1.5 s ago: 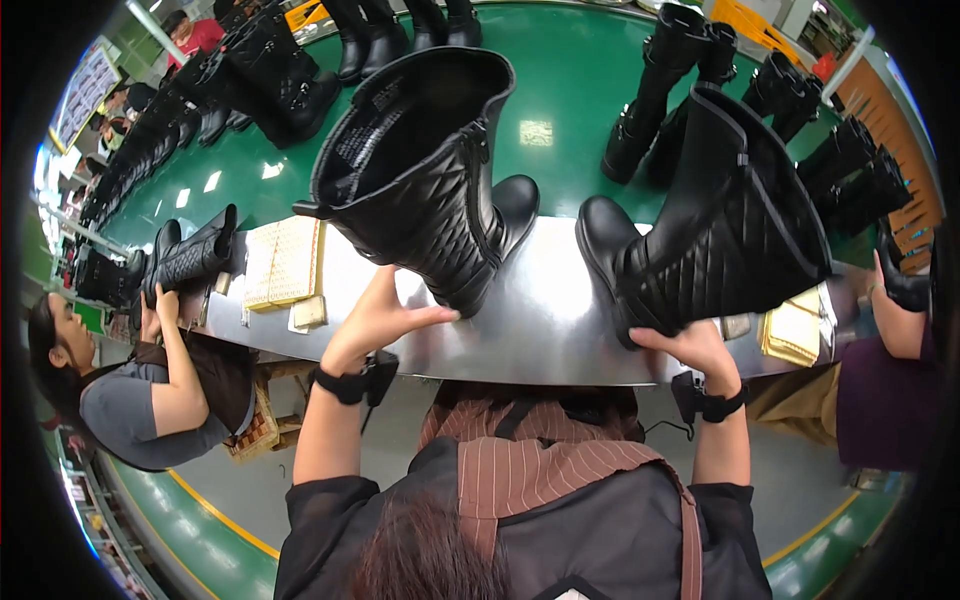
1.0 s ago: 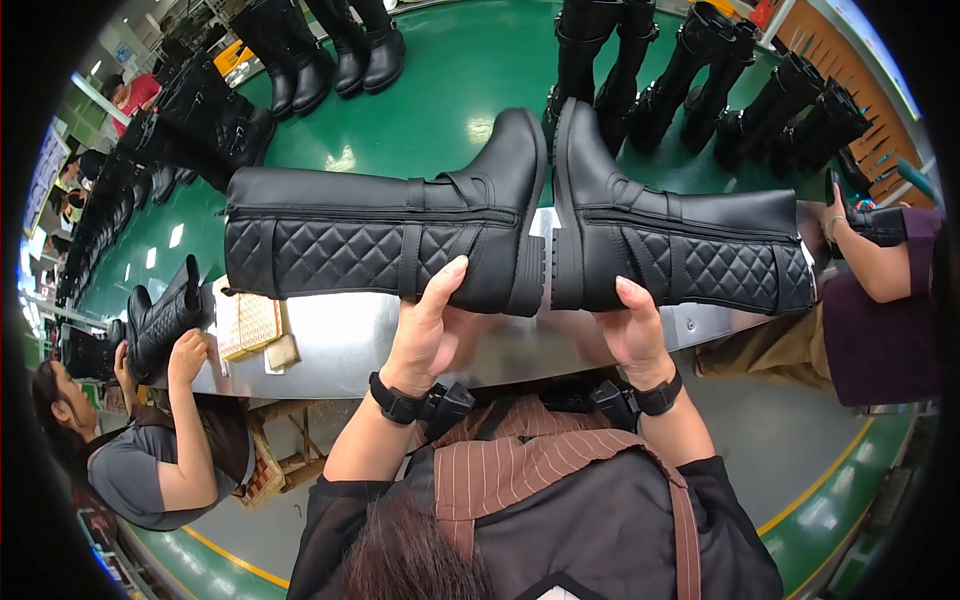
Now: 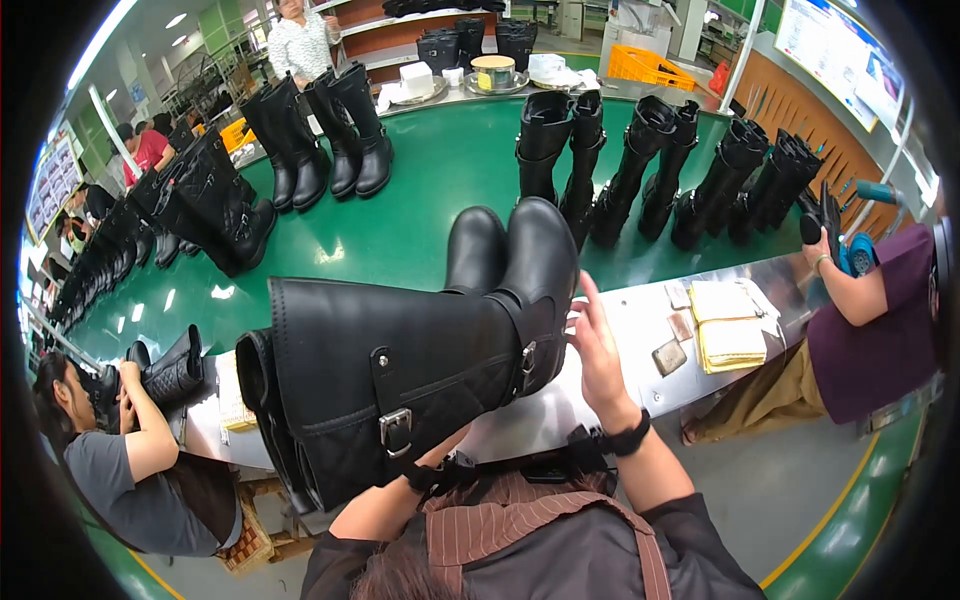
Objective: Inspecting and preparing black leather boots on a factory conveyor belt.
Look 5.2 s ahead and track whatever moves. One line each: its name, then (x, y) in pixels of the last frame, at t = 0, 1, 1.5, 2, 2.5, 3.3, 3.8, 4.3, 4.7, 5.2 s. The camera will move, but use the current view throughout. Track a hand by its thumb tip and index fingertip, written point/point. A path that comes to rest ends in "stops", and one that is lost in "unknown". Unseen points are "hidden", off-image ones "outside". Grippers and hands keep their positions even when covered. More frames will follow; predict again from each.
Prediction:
black quilted leather boot: (465, 267) (459, 241) (447, 244) (458, 252) (500, 279) (610, 424) (549, 252) (510, 288) (362, 323) (374, 150)
black quilted leather boot: (427, 360) (555, 231) (563, 233) (556, 246) (569, 310) (629, 480) (595, 306) (565, 296) (425, 306) (412, 151)
left hand: (496, 396)/(489, 352) (422, 339)/(461, 321) (405, 344)/(436, 321) (408, 341)/(446, 319) (410, 335)/(457, 314) (471, 377)/(485, 356) (465, 367)/(429, 318) (523, 395)/(517, 351) (467, 398)/(434, 363) (434, 190)/(411, 189)
right hand: (575, 318)/(582, 282) (611, 330)/(567, 315) (617, 337)/(582, 319) (617, 332)/(582, 315) (556, 376)/(596, 303) (613, 377)/(598, 343) (578, 343)/(590, 305) (558, 380)/(591, 325) (487, 446)/(473, 380) (578, 303)/(581, 286)

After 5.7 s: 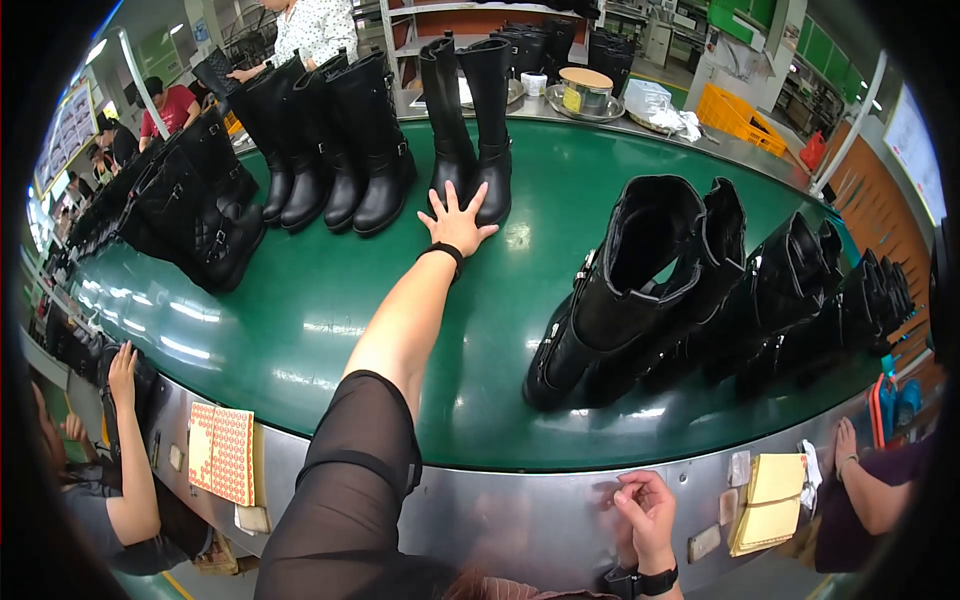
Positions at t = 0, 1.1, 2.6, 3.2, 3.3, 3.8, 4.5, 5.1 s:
black quilted leather boot: (451, 132) (376, 249) stops
black quilted leather boot: (490, 135) (428, 301) stops
black quilted leather boot: (615, 300) (602, 296) outside outside outside (403, 501) outside (346, 545)
black quilted leather boot: (698, 285) (649, 291) (722, 559) stops
left hand: (493, 232)/(484, 185) (644, 332)/(609, 335) unknown
right hand: (616, 497)/(624, 479) (606, 492)/(634, 445) outside outside/(524, 586) (512, 577)/(509, 548) outside outside (488, 583)/(508, 567)

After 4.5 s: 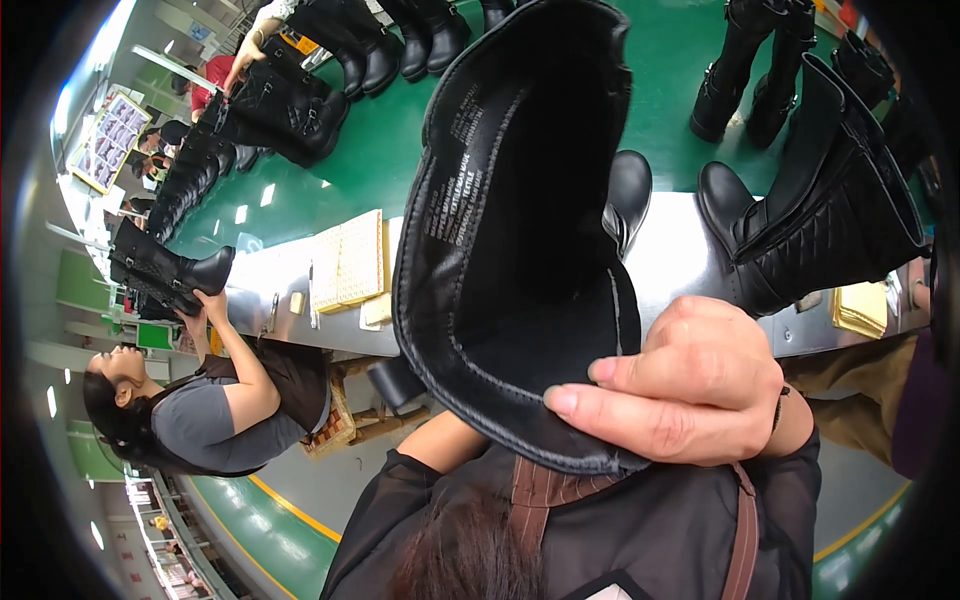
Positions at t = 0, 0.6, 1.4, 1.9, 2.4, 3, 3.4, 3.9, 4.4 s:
black quilted leather boot: (518, 255) (473, 207) (483, 235) (490, 172) (544, 214) (465, 188) stops
black quilted leather boot: (810, 210) (810, 210) (810, 210) (810, 210) (810, 210) (802, 209) (814, 233) (792, 217) (785, 221)
left hand: (596, 324)/(586, 295) (591, 303)/(576, 260) (596, 313)/(594, 283) (594, 308)/(589, 269) (572, 299)/(568, 279) (507, 318)/(478, 310) (770, 221)/(743, 128) (724, 213)/(725, 156) (693, 288)/(687, 283)
right hand: (596, 411)/(577, 393) (608, 267)/(624, 259) (613, 282)/(621, 312) (619, 264)/(629, 296) (682, 282)/(669, 361) (877, 294)/(861, 251) (893, 330)/(881, 322) unknown

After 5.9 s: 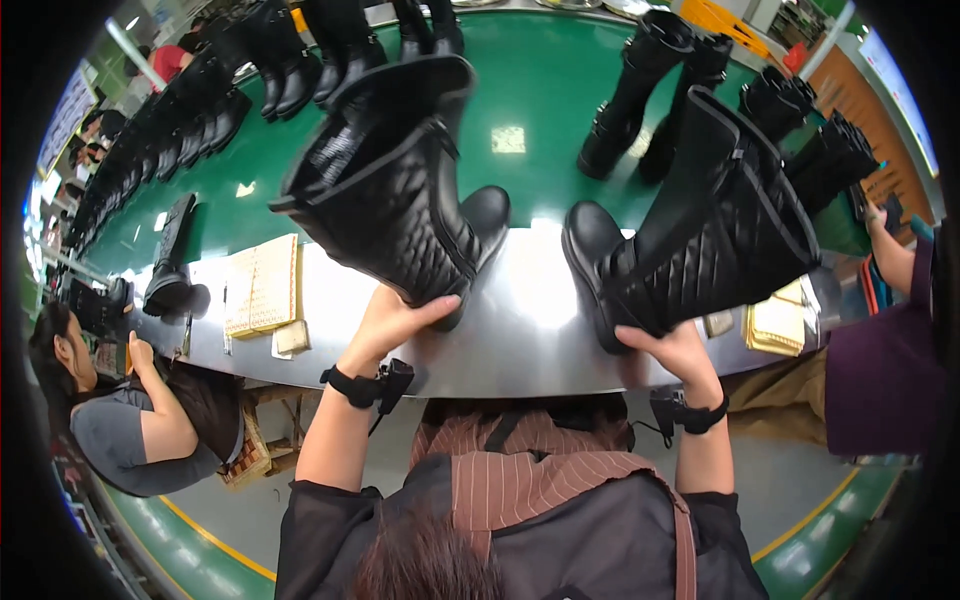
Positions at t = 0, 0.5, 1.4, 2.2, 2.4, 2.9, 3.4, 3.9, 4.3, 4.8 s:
black quilted leather boot: (405, 202) (454, 249) (504, 169) (679, 362) (677, 342) (611, 392) (614, 364) (594, 362) (593, 374) (602, 360)
black quilted leather boot: (690, 240) (681, 281) (472, 280) (712, 295) (696, 242) (680, 245) stops
left hand: (455, 304)/(440, 262) (471, 283)/(508, 266) (541, 317)/(537, 289) (522, 256)/(550, 240) (508, 246)/(547, 238) (529, 266)/(536, 251) (536, 243)/(540, 232) (490, 240)/(506, 235) (505, 251)/(518, 247) (524, 246)/(532, 243)
right hand: (622, 334)/(634, 287) (636, 314)/(602, 291) (576, 313)/(614, 230) (617, 329)/(605, 313) (608, 332)/(597, 316) (689, 239)/(674, 199) (561, 194)/(560, 179) (669, 155)/(648, 150) (629, 166)/(616, 155) (564, 201)/(549, 186)

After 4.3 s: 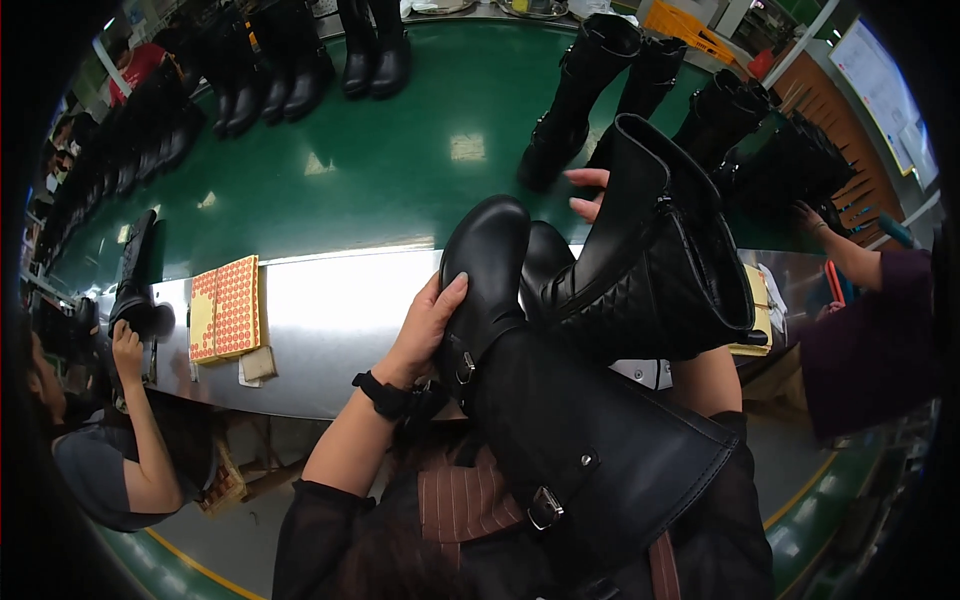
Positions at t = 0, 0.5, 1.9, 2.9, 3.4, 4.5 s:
black quilted leather boot: (555, 390) (561, 375) (435, 454) (458, 480) (451, 474) (456, 498)
small brown rubber cleaning block: hidden hidden (687, 332) (519, 340) (519, 387) (518, 364)
left hand: (461, 274)/(475, 267) (480, 269)/(488, 262) (393, 323)/(420, 324) (439, 407)/(435, 340) (429, 401)/(423, 332) (450, 425)/(437, 369)
right hand: (587, 183)/(574, 171) (520, 221)/(504, 204) (671, 337)/(688, 326) (498, 338)/(524, 335) (502, 383)/(523, 373) (507, 361)/(526, 359)

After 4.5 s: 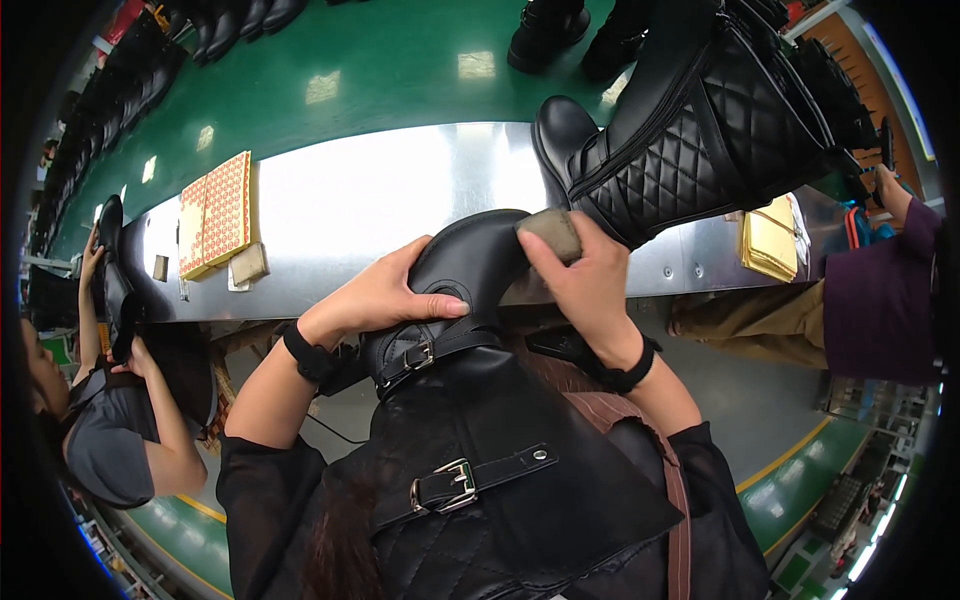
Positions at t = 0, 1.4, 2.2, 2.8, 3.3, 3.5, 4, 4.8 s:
black quilted leather boot: (473, 405) (472, 409) (435, 87) (332, 24) (443, 25) (457, 26) (473, 34) (631, 117)
black quilted leather boot: (682, 142) (682, 142) (546, 124) (448, 195) (618, 33) (625, 32) (614, 45) (715, 203)
small brown rubber cleaning block: (550, 235) (585, 283) (691, 216) (691, 216) (691, 216) (691, 216) (691, 216) hidden
left hand: (468, 311)/(452, 253) (468, 314)/(444, 253) (466, 153)/(510, 159) (430, 147)/(485, 140) (395, 145)/(460, 124) (390, 150)/(456, 125) (401, 149)/(455, 129) (460, 146)/(526, 151)
right hand: (537, 234)/(557, 235) (575, 287)/(589, 281) (582, 170)/(585, 167) (616, 158)/(565, 149) (663, 196)/(618, 170) (664, 196)/(625, 171) (668, 194)/(619, 166) (612, 250)/(615, 171)

